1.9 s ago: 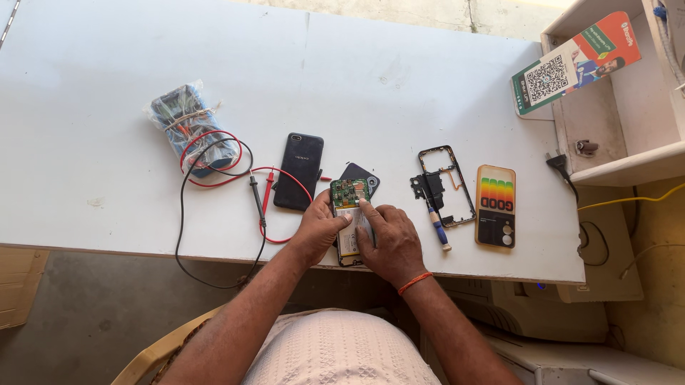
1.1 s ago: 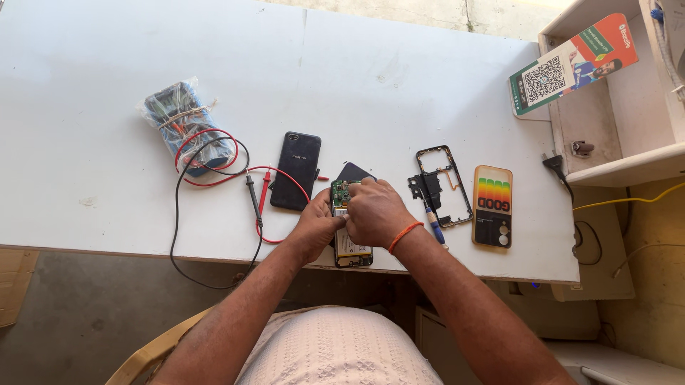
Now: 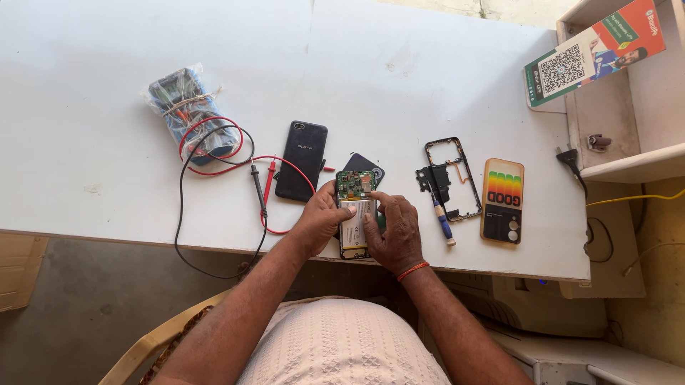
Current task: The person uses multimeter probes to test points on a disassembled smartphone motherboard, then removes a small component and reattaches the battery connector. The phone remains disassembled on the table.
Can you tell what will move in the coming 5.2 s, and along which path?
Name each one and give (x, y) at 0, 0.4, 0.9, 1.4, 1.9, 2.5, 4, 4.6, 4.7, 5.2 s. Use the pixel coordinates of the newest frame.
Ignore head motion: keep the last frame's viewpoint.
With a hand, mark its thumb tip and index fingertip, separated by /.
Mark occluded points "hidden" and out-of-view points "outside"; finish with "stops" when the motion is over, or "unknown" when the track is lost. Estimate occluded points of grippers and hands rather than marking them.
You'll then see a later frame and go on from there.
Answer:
right hand: (368, 215)/(373, 194) (369, 215)/(376, 193) (375, 227)/(389, 247) outside (473, 339)/(438, 283) (344, 239)/(363, 207) (352, 225)/(374, 198) stops

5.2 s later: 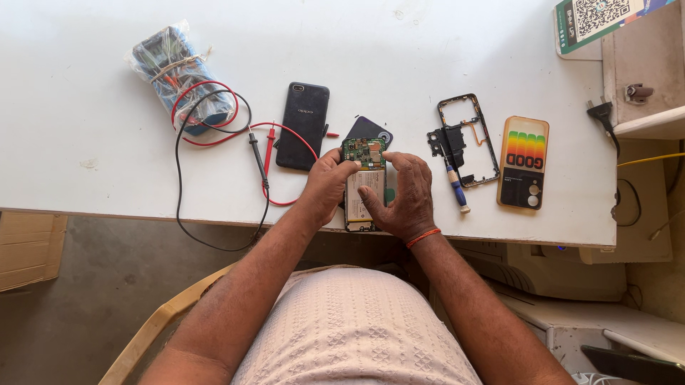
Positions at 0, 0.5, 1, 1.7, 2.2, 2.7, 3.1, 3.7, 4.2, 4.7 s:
right hand: (363, 188)/(385, 158) (378, 180)/(376, 164) (379, 179)/(380, 164) (376, 178)/(377, 166) (378, 179)/(376, 167) (375, 181)/(376, 168) (376, 182)/(376, 169) (375, 183)/(375, 172) (377, 196)/(381, 178) (374, 198)/(376, 177)

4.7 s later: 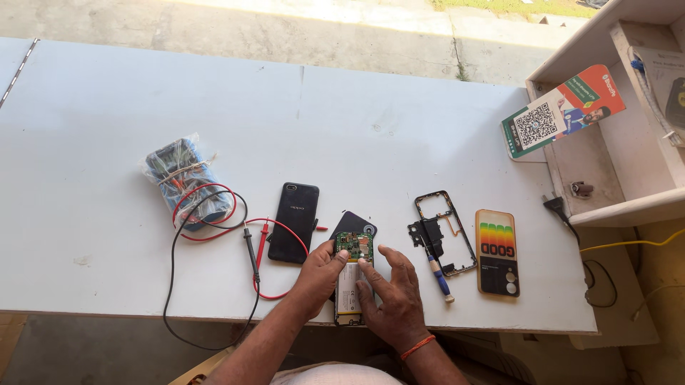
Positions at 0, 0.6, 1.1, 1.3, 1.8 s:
right hand: (361, 284)/(362, 263) (364, 282)/(365, 263) (367, 277)/(364, 263) (368, 279)/(364, 264) (367, 268)/(366, 271)

